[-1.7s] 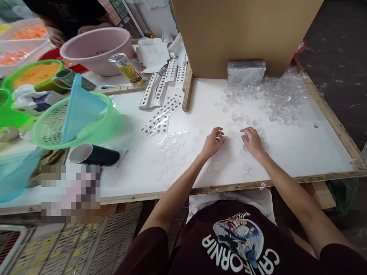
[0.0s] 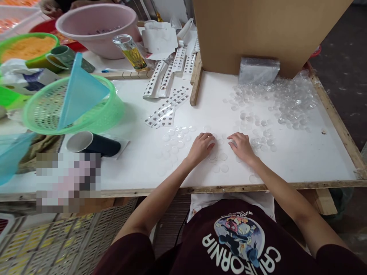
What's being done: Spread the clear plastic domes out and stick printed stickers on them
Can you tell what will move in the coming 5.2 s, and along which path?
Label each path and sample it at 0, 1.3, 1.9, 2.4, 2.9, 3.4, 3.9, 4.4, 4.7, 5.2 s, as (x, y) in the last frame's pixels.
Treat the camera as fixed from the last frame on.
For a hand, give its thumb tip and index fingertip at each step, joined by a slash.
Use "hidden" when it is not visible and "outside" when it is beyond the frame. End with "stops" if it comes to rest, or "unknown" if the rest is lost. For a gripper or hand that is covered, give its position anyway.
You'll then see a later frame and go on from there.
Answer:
left hand: (212, 143)/(215, 140) (218, 144)/(223, 141) (242, 143)/(246, 144) (248, 147)/(249, 147) (230, 138)/(233, 136) (234, 157)/(234, 157) (232, 155)/(232, 153) (227, 151)/(228, 152) (223, 151)/(220, 152) (216, 155)/(219, 148)
right hand: (230, 142)/(226, 140) (254, 148)/(251, 140) (265, 147)/(260, 144) (255, 143)/(250, 140) (253, 154)/(248, 153) (258, 154)/(255, 151) (253, 162)/(251, 159) (252, 159)/(250, 158) (256, 157)/(253, 153) (266, 161)/(263, 158)

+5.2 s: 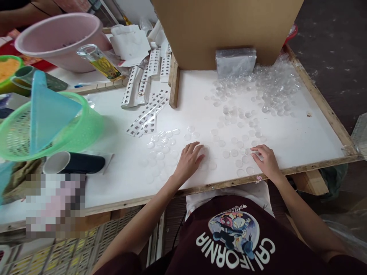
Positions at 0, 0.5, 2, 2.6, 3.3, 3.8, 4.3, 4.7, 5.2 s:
left hand: (203, 155)/(205, 147) (239, 169)/(242, 168) (243, 162)/(249, 155) (241, 158)/(246, 155) (240, 161)/(243, 161) (234, 159)/(238, 160) (229, 171)/(238, 161) (215, 166)/(220, 160) (232, 165)/(236, 162)
right hand: (253, 154)/(250, 151) (246, 162)/(242, 160) (257, 158)/(256, 157) (246, 158)/(244, 156) (253, 157)/(251, 158) (250, 165)/(247, 167) (245, 169)/(242, 167) (243, 171)/(243, 169) (249, 162)/(248, 163)

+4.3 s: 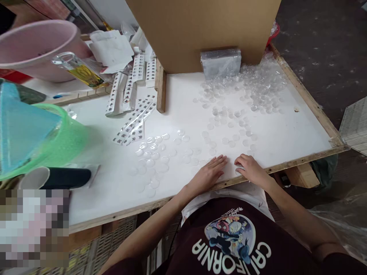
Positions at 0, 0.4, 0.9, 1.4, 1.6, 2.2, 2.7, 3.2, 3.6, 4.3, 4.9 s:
left hand: (222, 172)/(229, 162) (207, 169)/(212, 163) (224, 166)/(228, 163) (230, 171)/(231, 174) (223, 166)/(228, 165) (232, 176)/(233, 179) (230, 173)/(233, 174) (234, 163)/(241, 156) (247, 164)/(252, 155) (232, 161)/(236, 152) (239, 159)/(238, 161)
right hand: (238, 169)/(235, 167) (236, 171)/(236, 169) (241, 162)/(240, 163) (248, 158)/(247, 156) (251, 150)/(248, 148) (246, 150)/(244, 147) (250, 147)/(246, 147) (246, 150)/(244, 149) (252, 138)/(250, 135) (251, 139)/(249, 139) (245, 141)/(242, 141)

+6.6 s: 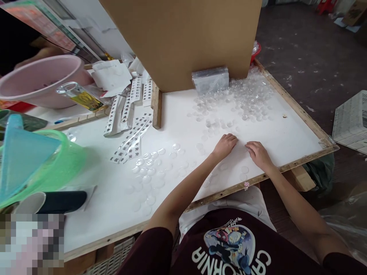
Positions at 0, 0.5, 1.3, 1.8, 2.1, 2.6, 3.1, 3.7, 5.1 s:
left hand: (235, 143)/(238, 143) (237, 147)/(240, 145) (217, 171)/(221, 164) (216, 177)/(220, 171) (217, 178)/(219, 173) (208, 178)/(213, 168) (213, 171)/(214, 169) (202, 180)/(207, 174) (177, 180)/(169, 164)
right hand: (249, 149)/(243, 147) (253, 149)/(249, 146) (254, 159)/(253, 161) (250, 160)/(250, 160) (247, 161)/(247, 163) (248, 160)/(249, 160) (239, 166)/(239, 166) (218, 172)/(214, 172) (184, 184)/(179, 165)

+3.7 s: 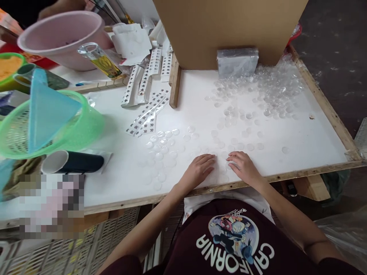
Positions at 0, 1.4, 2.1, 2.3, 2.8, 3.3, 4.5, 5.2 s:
left hand: (212, 167)/(218, 163) (187, 162)/(181, 146) (150, 180)/(136, 166) (150, 179)/(134, 167) (205, 176)/(200, 155) (210, 168)/(209, 149) (235, 175)/(245, 171) (228, 163)/(225, 141)
right hand: (230, 163)/(226, 162) (193, 167)/(191, 148) (208, 185)/(200, 161) (188, 188)/(181, 165) (245, 151)/(253, 133) (248, 157)/(253, 140) (237, 151)/(234, 151) (227, 136)/(222, 134)

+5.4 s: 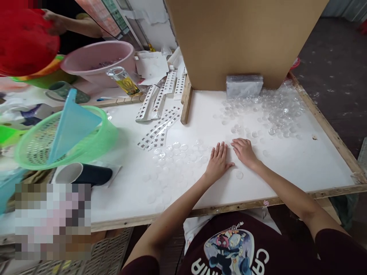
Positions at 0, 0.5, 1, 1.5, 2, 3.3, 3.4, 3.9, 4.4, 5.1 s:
clear plastic dome: hidden hidden hidden hidden hidden hidden hidden (249, 142) (247, 150) (254, 150)
left hand: (234, 164)/(227, 146) (229, 161)/(227, 146) (230, 161)/(228, 144) (227, 158)/(227, 143) (220, 159)/(221, 146) (220, 147)/(223, 143) (218, 147)/(223, 143) (231, 161)/(237, 157) (236, 168)/(242, 165) (245, 159)/(248, 152)
right hand: (235, 148)/(230, 146) (238, 152)/(238, 153) (233, 150)/(232, 151) (238, 138)/(238, 129) (231, 147)/(227, 145) (237, 147)/(231, 146) (236, 147)/(231, 146) (249, 144)/(245, 142) (247, 150)/(245, 152) (256, 149)/(252, 148)

